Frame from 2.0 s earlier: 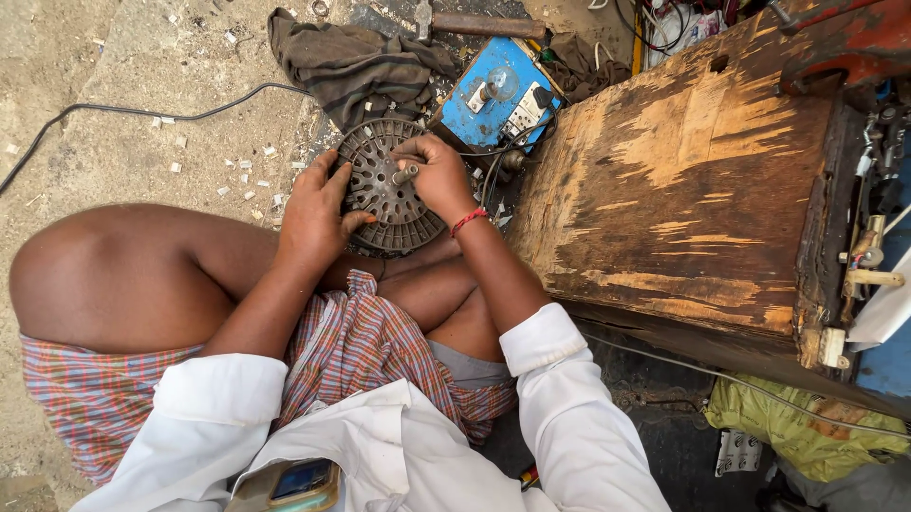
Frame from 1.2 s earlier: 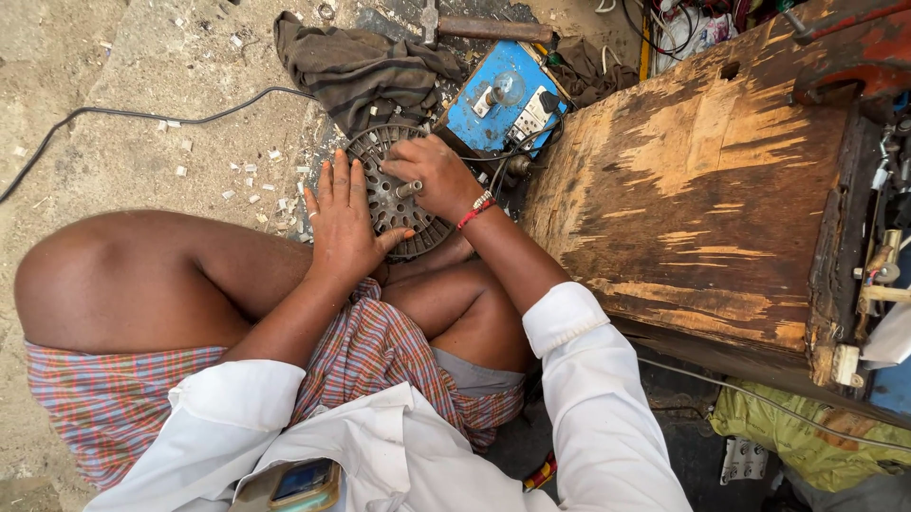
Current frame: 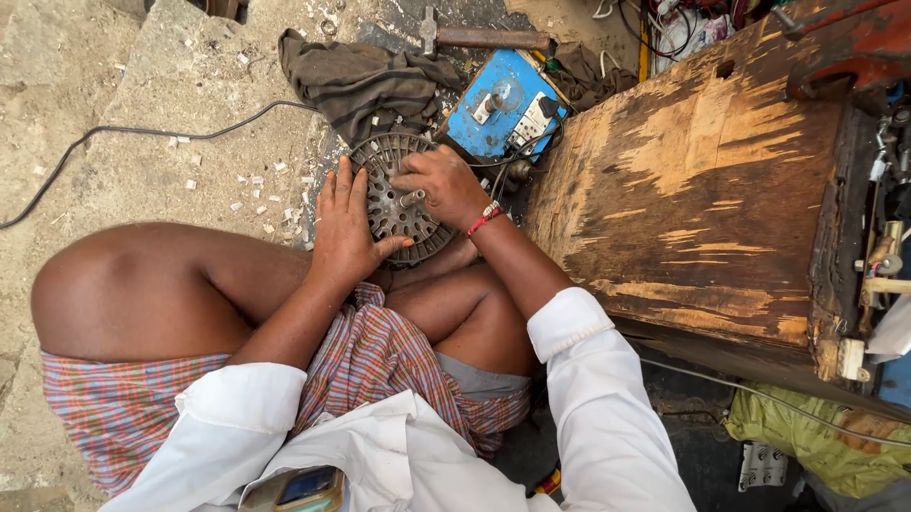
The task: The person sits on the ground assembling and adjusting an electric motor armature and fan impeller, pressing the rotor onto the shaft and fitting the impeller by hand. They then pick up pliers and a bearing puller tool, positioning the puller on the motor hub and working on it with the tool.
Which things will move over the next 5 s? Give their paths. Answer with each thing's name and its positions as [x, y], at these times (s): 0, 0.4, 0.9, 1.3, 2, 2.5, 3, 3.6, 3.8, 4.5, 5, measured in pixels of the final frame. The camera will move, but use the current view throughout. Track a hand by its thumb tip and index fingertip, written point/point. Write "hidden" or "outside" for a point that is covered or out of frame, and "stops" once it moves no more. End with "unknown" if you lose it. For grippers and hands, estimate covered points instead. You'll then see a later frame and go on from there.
left hand: [409, 247]/[360, 170] [407, 247]/[358, 169] [408, 247]/[357, 168] [405, 247]/[356, 172] [399, 250]/[353, 171] [401, 242]/[355, 164] [405, 241]/[358, 161] [402, 236]/[357, 161] [403, 238]/[356, 158] [389, 248]/[354, 160] [392, 247]/[357, 159]
right hand: [412, 188]/[392, 180] [411, 191]/[389, 184] [412, 189]/[392, 182] [403, 194]/[379, 185] [387, 181]/[368, 179] [429, 191]/[418, 191] [446, 208]/[430, 202] [444, 221]/[424, 213] [441, 219]/[422, 215] [426, 233]/[411, 231] [425, 228]/[410, 226]

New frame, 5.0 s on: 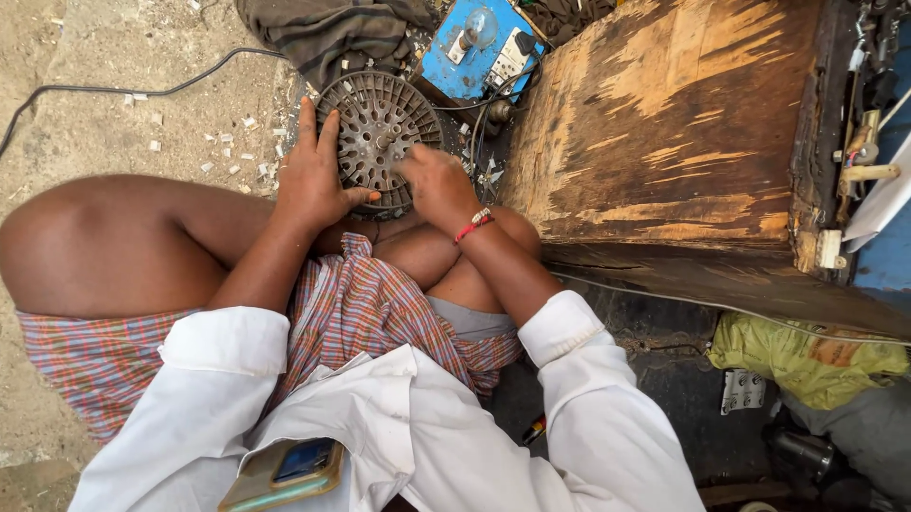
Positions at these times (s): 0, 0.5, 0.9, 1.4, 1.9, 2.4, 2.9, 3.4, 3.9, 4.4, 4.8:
slotted metal motor armature disc with shaft: [377, 144] [380, 144] [382, 144] [385, 143] [385, 144] [382, 140] [381, 141] [401, 128] [402, 129] [384, 126] [358, 138]
left hand: [374, 203]/[329, 112] [372, 202]/[333, 113] [362, 197]/[336, 115] [368, 195]/[335, 114] [368, 184]/[338, 116] [375, 195]/[327, 112] [383, 188]/[333, 118] [364, 168]/[350, 108] [368, 153]/[362, 109] [395, 128]/[386, 116] [346, 109]/[359, 115]
right hand: [406, 180]/[391, 179] [389, 183]/[375, 178] [371, 184]/[358, 174] [371, 168]/[357, 157] [366, 161]/[353, 150] [384, 170]/[367, 159] [386, 143]/[376, 133] [418, 151]/[413, 137] [421, 156]/[412, 149] [448, 120]/[446, 106] [435, 113]/[434, 99]

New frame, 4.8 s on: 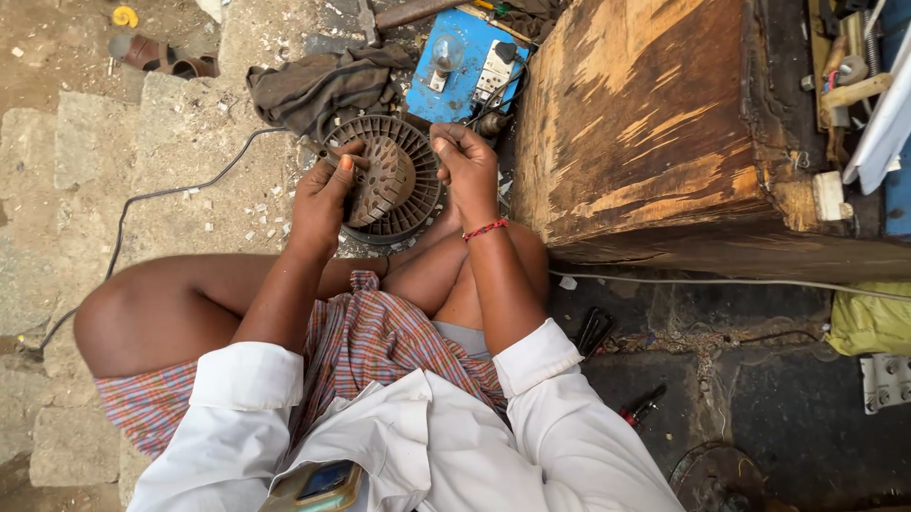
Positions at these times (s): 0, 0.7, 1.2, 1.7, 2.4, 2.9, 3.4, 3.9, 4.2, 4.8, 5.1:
slotted metal motor armature disc with shaft: [367, 182] [378, 218] [401, 229] [408, 209] [405, 199] [391, 191] [382, 190] [374, 190] [371, 189] [377, 187] [379, 192]
left hand: [349, 160]/[365, 161] [337, 186]/[370, 198] [369, 195]/[402, 205] [340, 202]/[382, 197] [374, 203]/[390, 201] [368, 199]/[378, 191] [360, 194]/[368, 187] [346, 194]/[355, 187] [346, 196]/[355, 187] [350, 197]/[362, 188] [348, 199]/[363, 193]
right hand: [438, 142]/[435, 129] [436, 155]/[431, 146] [421, 172]/[417, 163] [468, 135]/[469, 127] [450, 133]/[450, 124] [445, 189]/[425, 181] [421, 221]/[403, 214] [415, 225]/[396, 220] [416, 218]/[396, 206] [393, 227]/[374, 212] [388, 246]/[375, 227]

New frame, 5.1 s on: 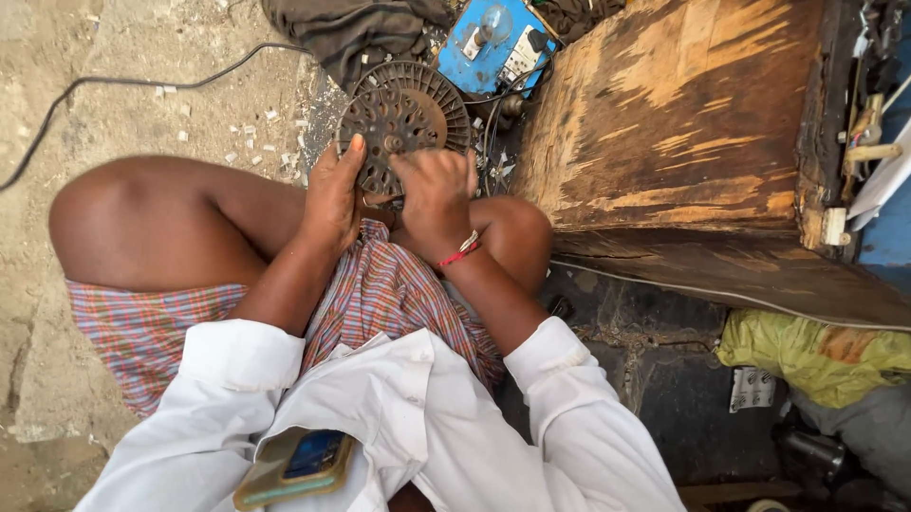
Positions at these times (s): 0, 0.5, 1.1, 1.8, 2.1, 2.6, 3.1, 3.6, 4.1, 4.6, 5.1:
slotted metal motor armature disc with shaft: [389, 144] [375, 155] [368, 167] [389, 173] [391, 175] [393, 177] [400, 185] [397, 169] [407, 135] [402, 141] [413, 137]
left hand: [356, 143]/[370, 140] [343, 152]/[355, 139] [346, 171]/[353, 162] [371, 195]/[365, 184] [379, 189]/[372, 183] [380, 193]/[374, 182] [383, 202]/[384, 184] [382, 202]/[382, 172] [403, 165]/[404, 126] [377, 164]/[362, 134] [390, 117]/[389, 95]
right hand: [393, 201]/[383, 178] [410, 171]/[397, 160] [412, 154]/[397, 141] [389, 157]/[374, 130] [386, 171]/[374, 136] [388, 172]/[375, 143] [427, 150]/[411, 132] [388, 167]/[375, 155] [421, 132]/[399, 118] [409, 138]/[393, 130] [409, 176]/[399, 169]

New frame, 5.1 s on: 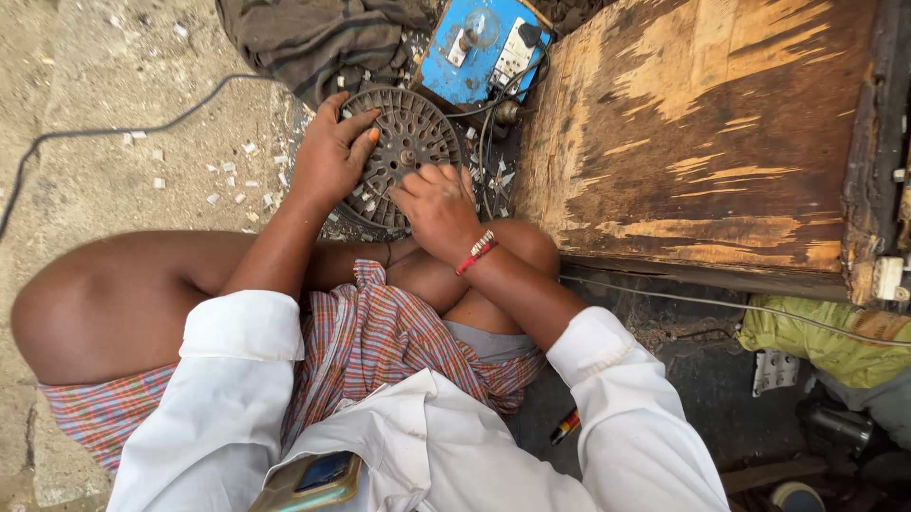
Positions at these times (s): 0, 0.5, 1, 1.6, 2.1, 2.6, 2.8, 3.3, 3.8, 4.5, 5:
left hand: [377, 134]/[373, 109] [373, 140]/[374, 124] [369, 135]/[371, 118] [367, 134]/[369, 118] [367, 136]/[371, 119] [369, 134]/[370, 119] [361, 136]/[369, 118] [347, 122]/[370, 120] [347, 120]/[366, 120] [344, 119]/[361, 116] [375, 133]/[363, 123]
right hand: [402, 199]/[391, 192] [391, 206]/[380, 192] [384, 202]/[377, 192] [424, 197]/[413, 185] [435, 200]/[424, 190] [412, 139]/[400, 135] [393, 140]/[383, 137] [386, 144]/[378, 142] [391, 154]/[385, 145] [384, 147]/[379, 148] [390, 191]/[385, 185]

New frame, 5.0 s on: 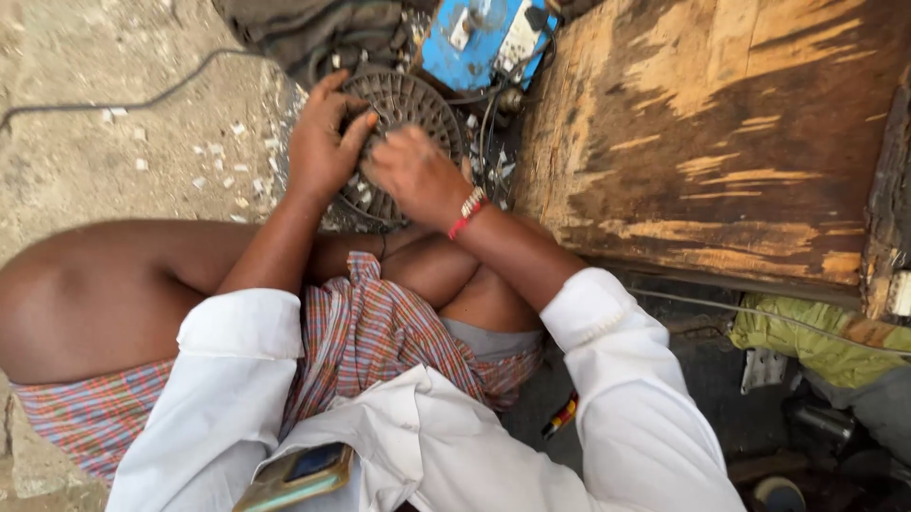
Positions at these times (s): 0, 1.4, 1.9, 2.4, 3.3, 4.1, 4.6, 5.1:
right hand: [386, 179]/[381, 173] [417, 192]/[402, 185] [439, 176]/[427, 169] [444, 157]/[426, 149] [435, 153]/[422, 145] [425, 129]/[405, 126] [416, 133]/[403, 135] [413, 142]/[399, 144]

